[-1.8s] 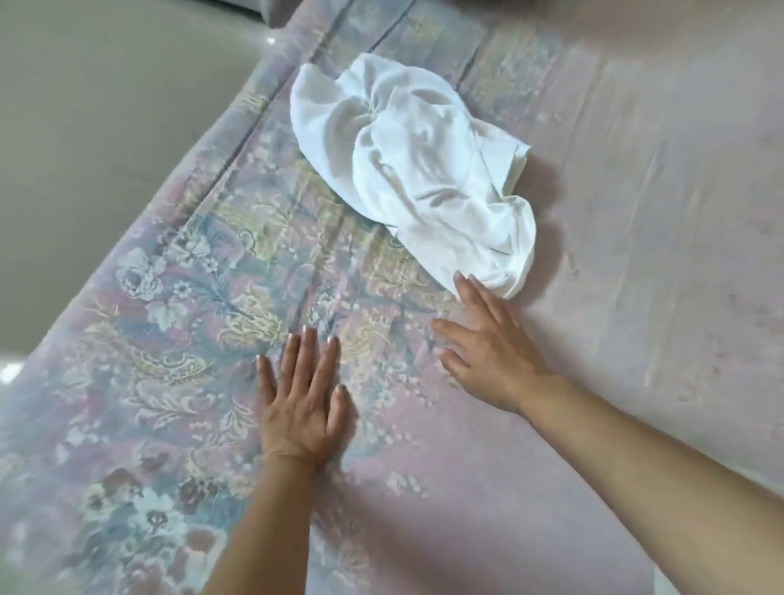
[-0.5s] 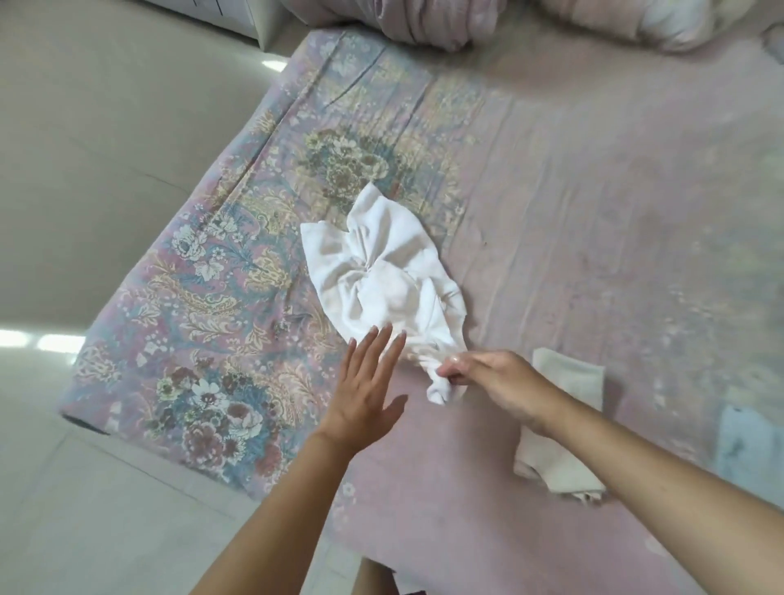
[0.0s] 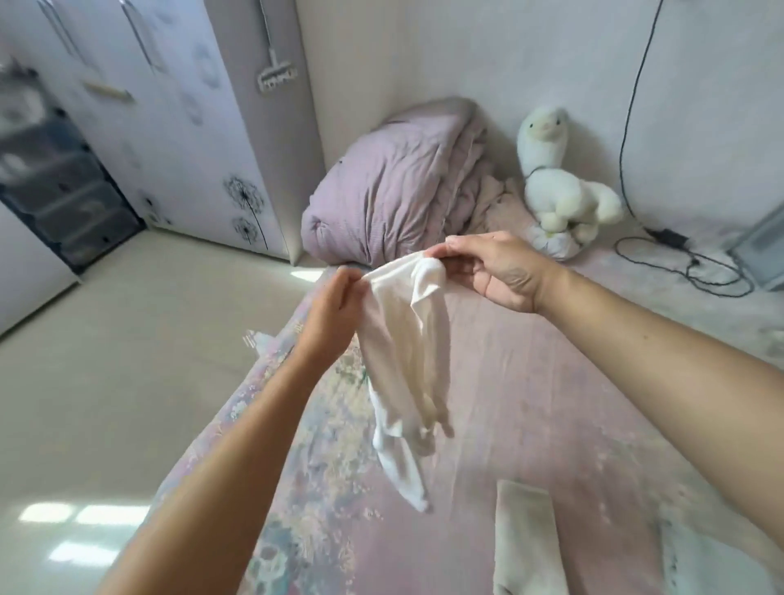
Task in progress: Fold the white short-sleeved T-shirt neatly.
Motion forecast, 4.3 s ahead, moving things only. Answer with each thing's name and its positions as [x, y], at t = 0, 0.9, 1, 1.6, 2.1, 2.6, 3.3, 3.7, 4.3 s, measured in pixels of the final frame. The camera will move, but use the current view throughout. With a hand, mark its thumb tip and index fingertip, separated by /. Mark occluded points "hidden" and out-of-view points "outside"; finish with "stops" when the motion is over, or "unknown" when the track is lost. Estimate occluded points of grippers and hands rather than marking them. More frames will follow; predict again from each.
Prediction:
white short-sleeved T-shirt: [407, 356] [421, 182] [440, 187] [446, 142] [424, 162] [484, 132] [520, 149] [535, 202] [513, 195]
left hand: [362, 282]/[365, 291] outside unknown

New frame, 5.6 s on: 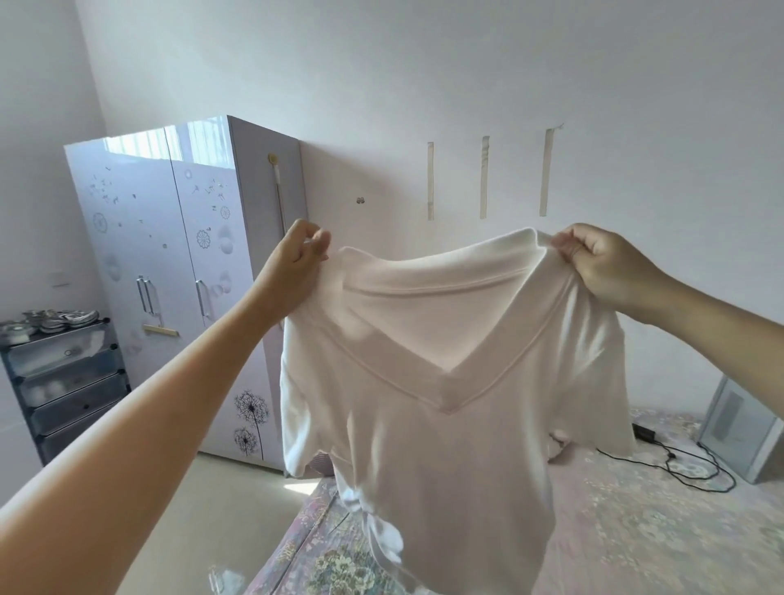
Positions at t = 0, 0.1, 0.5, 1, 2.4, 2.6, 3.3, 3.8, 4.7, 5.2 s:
white short-sleeved T-shirt: [451, 423] [453, 421] [464, 421] [448, 410] [449, 422] [448, 420] [427, 371] [414, 368] [412, 403] [405, 440]
left hand: [330, 228]/[325, 251] [327, 225]/[325, 255] [338, 262]/[318, 262] [302, 214]/[296, 227] [445, 313]/[423, 306] [449, 278]/[438, 281] [436, 215]/[429, 220] [421, 218]/[417, 222] [348, 287]/[344, 293] [377, 386]/[380, 385]
right hand: [552, 233]/[544, 257] [559, 226]/[548, 252] [555, 218]/[556, 228] [559, 203]/[563, 239] [446, 290]/[449, 266] [471, 360]/[475, 315] [473, 401]/[481, 379] [485, 390]/[476, 383] [518, 348]/[515, 350] [479, 432]/[477, 432]

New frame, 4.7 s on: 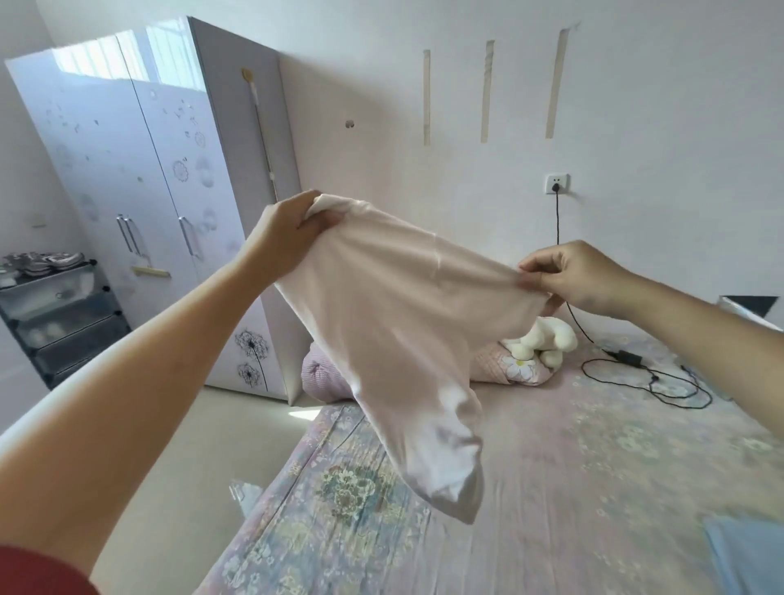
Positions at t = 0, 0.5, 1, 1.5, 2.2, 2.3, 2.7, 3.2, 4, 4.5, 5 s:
white short-sleeved T-shirt: [404, 331] [396, 363] [408, 514] [414, 576] [409, 572] [410, 573] [404, 585] [411, 575] outside [410, 593] [416, 594]
left hand: [331, 208]/[327, 216] [371, 320]/[374, 319] [382, 564]/[398, 561] outside outside outside outside outside outside [389, 588]/outside outside
right hand: [518, 272]/[514, 274] [473, 362]/[471, 361] [485, 547]/[477, 541] outside outside outside outside outside outside outside outside

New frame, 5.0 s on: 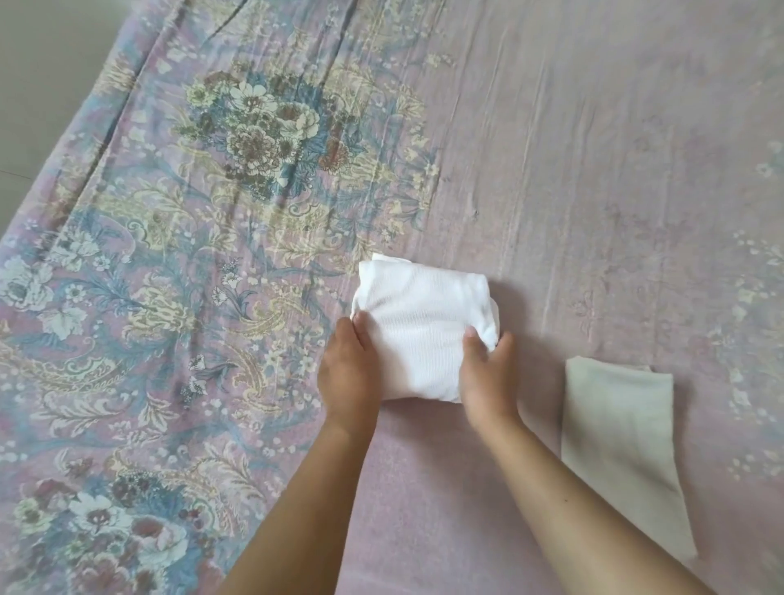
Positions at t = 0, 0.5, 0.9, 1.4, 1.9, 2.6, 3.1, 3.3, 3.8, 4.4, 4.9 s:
white short-sleeved T-shirt: [424, 331] [421, 327] [428, 325] [438, 381] [438, 381] [438, 381] [438, 381] [438, 381] [396, 392] [406, 512] hidden
folded beige garment: [625, 448] [625, 448] [625, 448] [629, 449] [667, 485] [440, 333] [440, 326] [433, 326] [443, 323] [457, 424] hidden
left hand: [353, 316]/[356, 339] [370, 272]/[350, 278] [429, 367]/[423, 316] [587, 475]/[582, 424] [622, 463]/[628, 427] [418, 396]/[414, 399] [354, 329]/[353, 322] [382, 340]/[337, 319] [401, 312]/[389, 311] [403, 414]/[405, 400] unknown
right hand: [474, 322]/[480, 336] [477, 281]/[486, 277] [432, 354]/[450, 303] [614, 475]/[645, 425] [629, 461]/[631, 437] [461, 299]/[470, 246] [499, 332]/[504, 334] [459, 351]/[517, 296] [409, 395]/[431, 309] [457, 459]/[441, 408] outside

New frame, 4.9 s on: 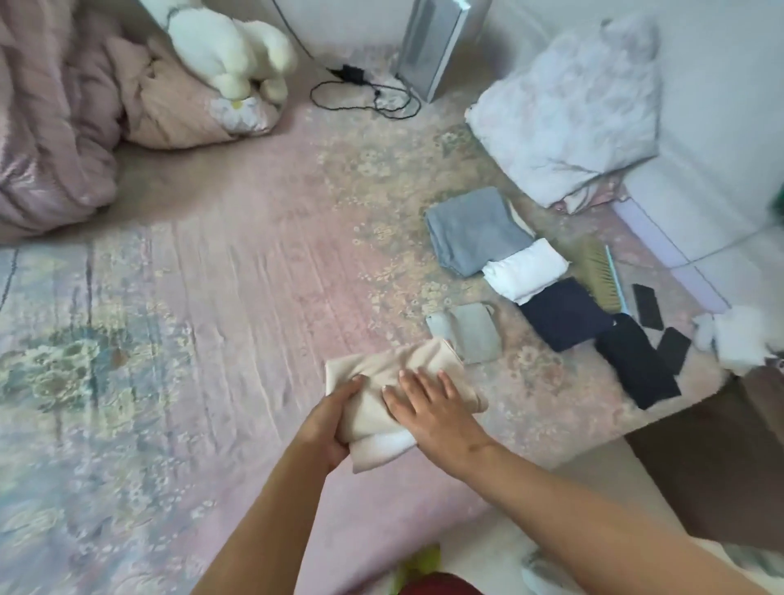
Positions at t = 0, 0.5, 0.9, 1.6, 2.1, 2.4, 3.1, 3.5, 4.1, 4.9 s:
white short-sleeved T-shirt: [382, 450] [600, 365] [686, 347] [638, 333] [686, 309] [709, 325] [495, 342] [501, 328] stops
folded beige garment: [398, 386] [586, 318] [649, 295] [599, 291] [650, 274] [679, 292] [498, 316] [477, 316] [484, 313] [484, 313]
left hand: [370, 380]/[382, 386] [557, 312]/[560, 319] [626, 299]/[632, 301] [572, 295]/[572, 299] [639, 273]/[613, 283] [685, 295]/[651, 301] [473, 308]/[469, 313] [459, 313]/[434, 306] [486, 318]/[472, 307] [526, 265]/[502, 289]
right hand: [418, 424]/[393, 394] [595, 375]/[578, 321] [676, 350]/[641, 312] [671, 323]/[647, 318] [672, 280]/[641, 261] [694, 282]/[650, 300] [505, 309]/[496, 304] [491, 316]/[491, 291] [508, 313]/[494, 309] [538, 261]/[532, 267]

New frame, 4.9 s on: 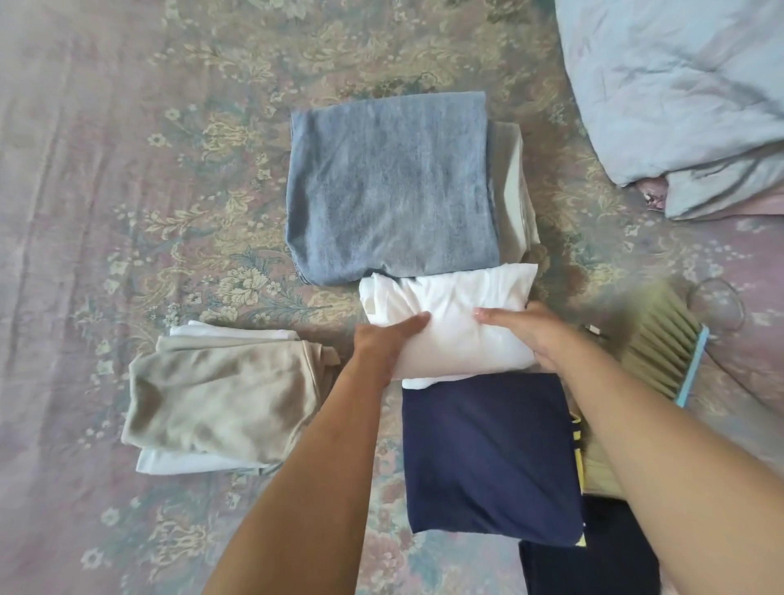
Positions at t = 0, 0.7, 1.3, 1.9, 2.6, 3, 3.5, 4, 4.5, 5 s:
white short-sleeved T-shirt: [196, 462] [196, 462] hidden hidden hidden hidden hidden hidden hidden outside
folded pale gray-green garment: [275, 464] [275, 464] hidden hidden hidden hidden hidden [499, 520] [486, 533] outside
folded white garment: [450, 321] [260, 392] [190, 411] [220, 400] [214, 412] [378, 480] [489, 464] [495, 451] [471, 468] outside
folded navy garment with yellow print: [492, 456] [492, 456] [492, 456] [492, 456] [492, 456] [492, 456] [534, 494] [578, 533] [553, 561] outside
left hand: [437, 309]/[391, 329] [228, 371]/[212, 361] [174, 423]/[185, 367] [201, 400]/[159, 354] [183, 419]/[213, 401] [327, 498]/[339, 438] [467, 466]/[429, 440] [474, 458]/[464, 441] [436, 473]/[430, 435] outside
right hand: [466, 312]/[487, 306] [300, 391]/[322, 369] [164, 482]/[227, 371] [207, 416]/[320, 361] [245, 413]/[262, 411] [401, 507]/[424, 426] [532, 454]/[544, 417] [544, 446]/[525, 411] [514, 478]/[494, 431] outside

